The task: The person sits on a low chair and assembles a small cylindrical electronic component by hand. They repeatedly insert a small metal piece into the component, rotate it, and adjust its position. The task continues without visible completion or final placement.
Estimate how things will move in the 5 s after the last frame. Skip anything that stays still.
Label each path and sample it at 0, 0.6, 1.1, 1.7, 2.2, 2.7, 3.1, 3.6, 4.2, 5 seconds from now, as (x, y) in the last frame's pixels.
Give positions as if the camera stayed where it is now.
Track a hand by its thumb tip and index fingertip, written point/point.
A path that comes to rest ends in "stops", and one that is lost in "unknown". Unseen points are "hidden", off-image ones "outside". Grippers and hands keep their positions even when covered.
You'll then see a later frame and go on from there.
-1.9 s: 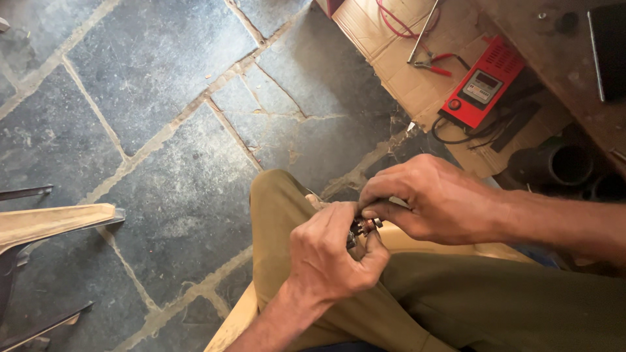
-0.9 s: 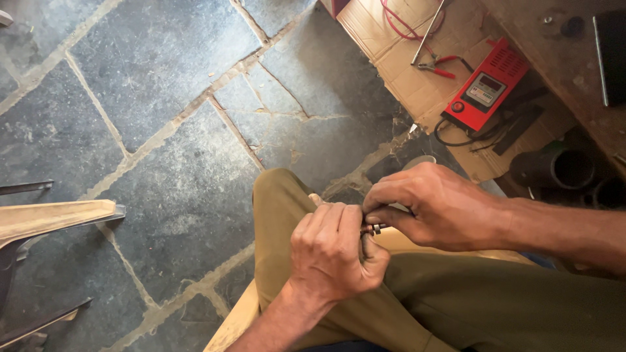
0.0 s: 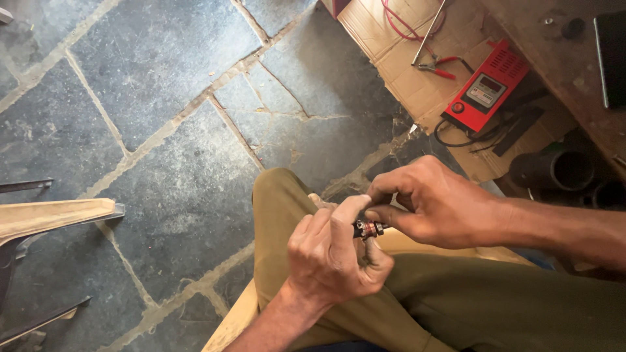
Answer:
small cylindrical motor armature: (363, 229) (342, 223) (340, 216) (355, 225) (350, 220) (353, 221) (359, 225) (358, 228) (359, 233) (361, 241)
left hand: (369, 233)/(357, 194) (331, 207)/(348, 201) (328, 194)/(344, 194) (352, 201)/(365, 206) (367, 223)/(358, 204) (364, 225)/(348, 215) (360, 232)/(347, 220) (359, 236)/(338, 168) (354, 236)/(338, 164) (362, 241)/(355, 201)

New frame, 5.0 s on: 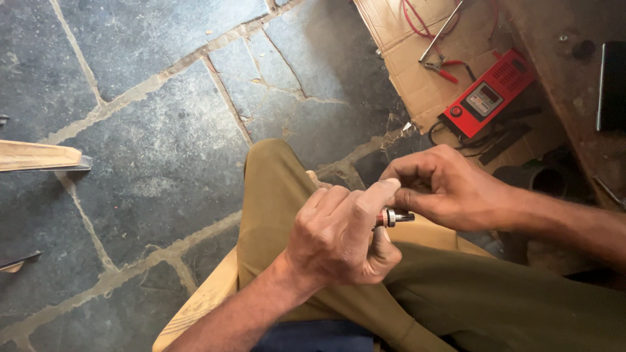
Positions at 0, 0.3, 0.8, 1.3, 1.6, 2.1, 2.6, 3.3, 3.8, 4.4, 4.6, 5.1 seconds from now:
small cylindrical motor armature: (382, 218) (368, 212) (355, 197) (347, 193) (346, 193) (346, 192) (347, 188) (347, 188) (338, 178) (362, 183) (366, 200) (363, 190)
left hand: (380, 220)/(385, 176) (372, 208)/(376, 191) (350, 173)/(368, 178) (336, 163)/(361, 163) (335, 162)/(360, 163) (333, 162)/(358, 159) (336, 161)/(359, 157) (336, 163)/(356, 158) (327, 152)/(348, 149) (356, 168)/(366, 171) (364, 174)/(367, 182) (378, 198)/(365, 176)
right hand: (389, 201)/(380, 200) (386, 198)/(380, 202) (390, 201)/(384, 188) (384, 199)/(376, 179) (384, 193)/(372, 171) (382, 193)/(367, 172) (383, 191)/(377, 176) (385, 194)/(365, 174) (386, 180)/(378, 147) (393, 200)/(376, 182) (402, 189)/(373, 174) (389, 180)/(386, 168)

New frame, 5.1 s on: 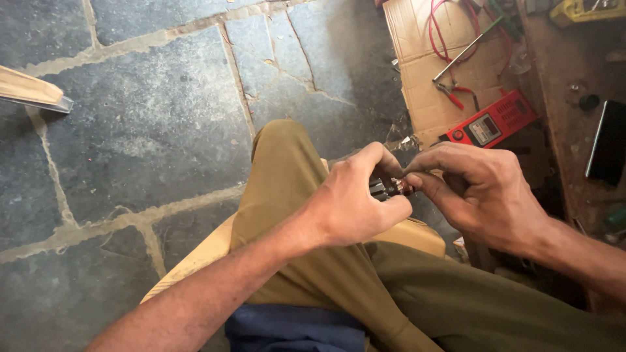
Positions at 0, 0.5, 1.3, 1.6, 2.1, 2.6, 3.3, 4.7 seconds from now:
small cylindrical motor armature: (387, 187) (392, 188) (394, 189) (394, 191) (396, 193) (402, 193) (411, 198) (385, 184)
left hand: (403, 197)/(391, 175) (404, 196)/(392, 173) (400, 198)/(401, 158) (402, 198)/(407, 152) (405, 198)/(407, 162) (403, 198)/(415, 160) (407, 204)/(425, 178) (396, 161)/(408, 173)
right hand: (415, 182)/(414, 171) (414, 186)/(414, 174) (415, 184)/(413, 171) (416, 191)/(415, 176) (418, 193)/(416, 177) (420, 184)/(418, 172) (428, 184)/(418, 180) (428, 201)/(425, 182)

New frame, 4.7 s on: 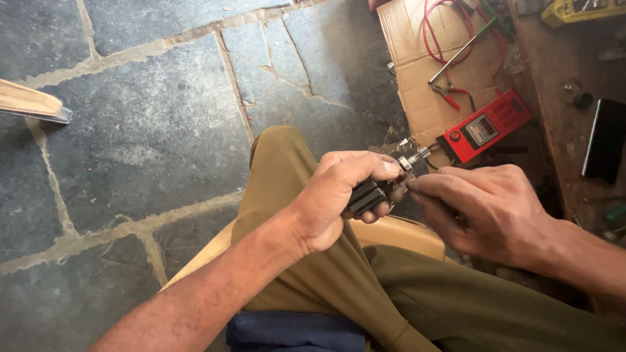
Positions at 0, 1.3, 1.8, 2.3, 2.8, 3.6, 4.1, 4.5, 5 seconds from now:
small cylindrical motor armature: (378, 188) (386, 188) (394, 193) (393, 195) (393, 195) (393, 192) (396, 193) (404, 192) (406, 187)
left hand: (388, 165)/(401, 177) (396, 199)/(399, 182) (394, 205)/(386, 182) (391, 208)/(389, 182) (392, 204)/(384, 185) (392, 200)/(381, 188) (391, 201)/(387, 181) (401, 200)/(402, 172) (412, 204)/(415, 168)
right hand: (421, 204)/(417, 186) (416, 188)/(415, 171) (410, 191)/(408, 174) (409, 197)/(407, 180) (410, 196)/(402, 176) (411, 198)/(404, 183) (412, 193)/(407, 178) (422, 183)/(416, 178) (428, 179)/(416, 175)

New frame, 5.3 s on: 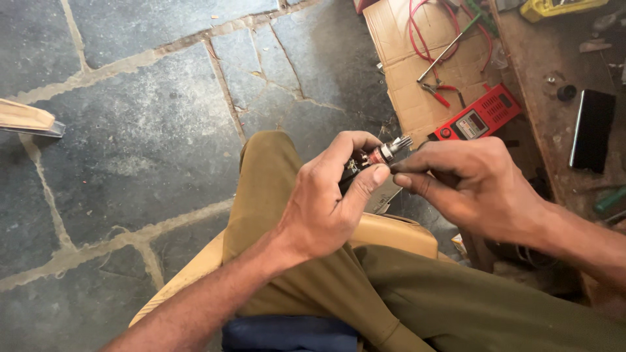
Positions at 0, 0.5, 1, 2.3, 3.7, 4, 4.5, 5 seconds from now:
small cylindrical motor armature: (366, 162) (371, 165) (376, 184) (376, 196) (370, 199) (371, 199) (382, 200) (390, 200)
left hand: (382, 168)/(376, 150) (372, 163)/(375, 155) (383, 171)/(390, 176) (374, 208)/(361, 192) (374, 207)/(360, 195) (372, 206)/(358, 195) (380, 206)/(379, 180) (383, 212)/(394, 177)
right hand: (405, 183)/(401, 171) (416, 195)/(404, 173) (428, 181)/(411, 167) (388, 193)/(383, 176) (385, 202)/(381, 184) (384, 201)/(379, 184) (401, 187)/(394, 184) (405, 182)/(399, 183)

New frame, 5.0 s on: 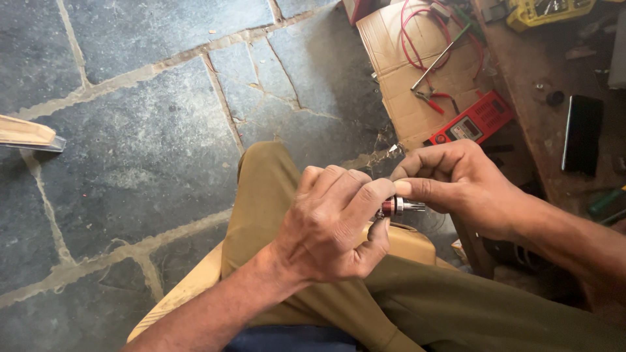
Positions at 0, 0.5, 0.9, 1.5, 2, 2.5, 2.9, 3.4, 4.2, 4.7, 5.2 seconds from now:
small cylindrical motor armature: (386, 206) (357, 172) (368, 182) (363, 213) (363, 200) (368, 203) stops
left hand: (380, 218)/(389, 184) (362, 174)/(368, 169) (363, 174)/(375, 179) (370, 188)/(379, 206) (380, 206)/(377, 196) (375, 212)/(365, 194) (375, 217)/(364, 200) (373, 215)/(365, 199) (372, 214)/(361, 202) (367, 212)/(357, 203) (365, 208)/(365, 195)
right hand: (401, 188)/(394, 189) (394, 197)/(382, 182) (404, 202)/(390, 185) (397, 205)/(384, 188) (395, 194)/(389, 181) (391, 197)/(382, 183) (391, 198)/(382, 184) (391, 198)/(381, 185) (388, 199)/(378, 186) (387, 204)/(376, 188) (389, 200)/(382, 186)

